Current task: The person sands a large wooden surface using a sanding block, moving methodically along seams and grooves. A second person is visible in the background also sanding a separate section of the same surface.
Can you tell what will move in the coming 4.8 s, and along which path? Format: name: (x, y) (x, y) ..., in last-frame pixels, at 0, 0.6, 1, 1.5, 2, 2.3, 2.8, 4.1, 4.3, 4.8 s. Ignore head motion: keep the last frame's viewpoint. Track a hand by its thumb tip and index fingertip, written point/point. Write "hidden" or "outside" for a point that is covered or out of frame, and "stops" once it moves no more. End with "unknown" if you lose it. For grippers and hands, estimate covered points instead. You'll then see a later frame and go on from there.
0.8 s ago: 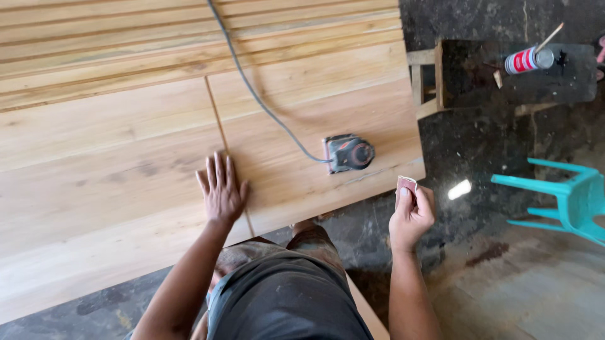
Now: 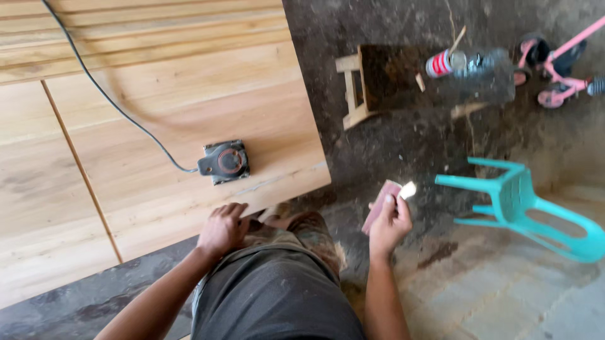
folded reddish sandpaper block: (381, 207) (424, 150) (389, 99) (329, 35) (291, 34) (283, 34) (274, 38) (283, 37) (273, 36) (260, 39)
left hand: (248, 217)/(245, 203) (305, 116)/(278, 106) (306, 116)/(278, 107) (297, 77)/(272, 77) (289, 52)/(265, 59) (289, 50)/(265, 58) (284, 54)/(264, 59) (258, 75)/(237, 79) (257, 73)/(237, 78) (272, 50)/(257, 61)
right hand: (390, 195)/(392, 190) (418, 147)/(416, 132) (389, 103)/(378, 87) (337, 39)/(323, 30) (309, 33)/(294, 30) (298, 33)/(284, 30) (294, 33)/(280, 31) (285, 36)/(275, 34) (283, 35)/(271, 32) (273, 40)/(261, 26)

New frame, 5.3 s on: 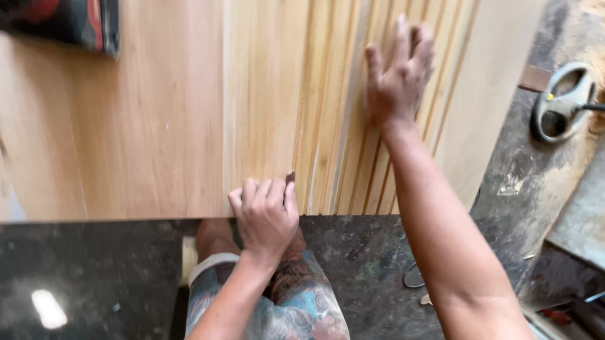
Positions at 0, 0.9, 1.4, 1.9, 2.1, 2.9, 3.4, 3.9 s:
folded reddish sandpaper block: (288, 187) (291, 191) (289, 189) (292, 182) (293, 169) (297, 137) (301, 105) (298, 140)
left hand: (294, 183)/(287, 185) (295, 185)/(290, 194) (291, 191)/(287, 201) (296, 184)/(291, 193) (297, 166)/(293, 177) (299, 142)/(296, 152) (302, 116)/(300, 124) (301, 129)/(299, 137)

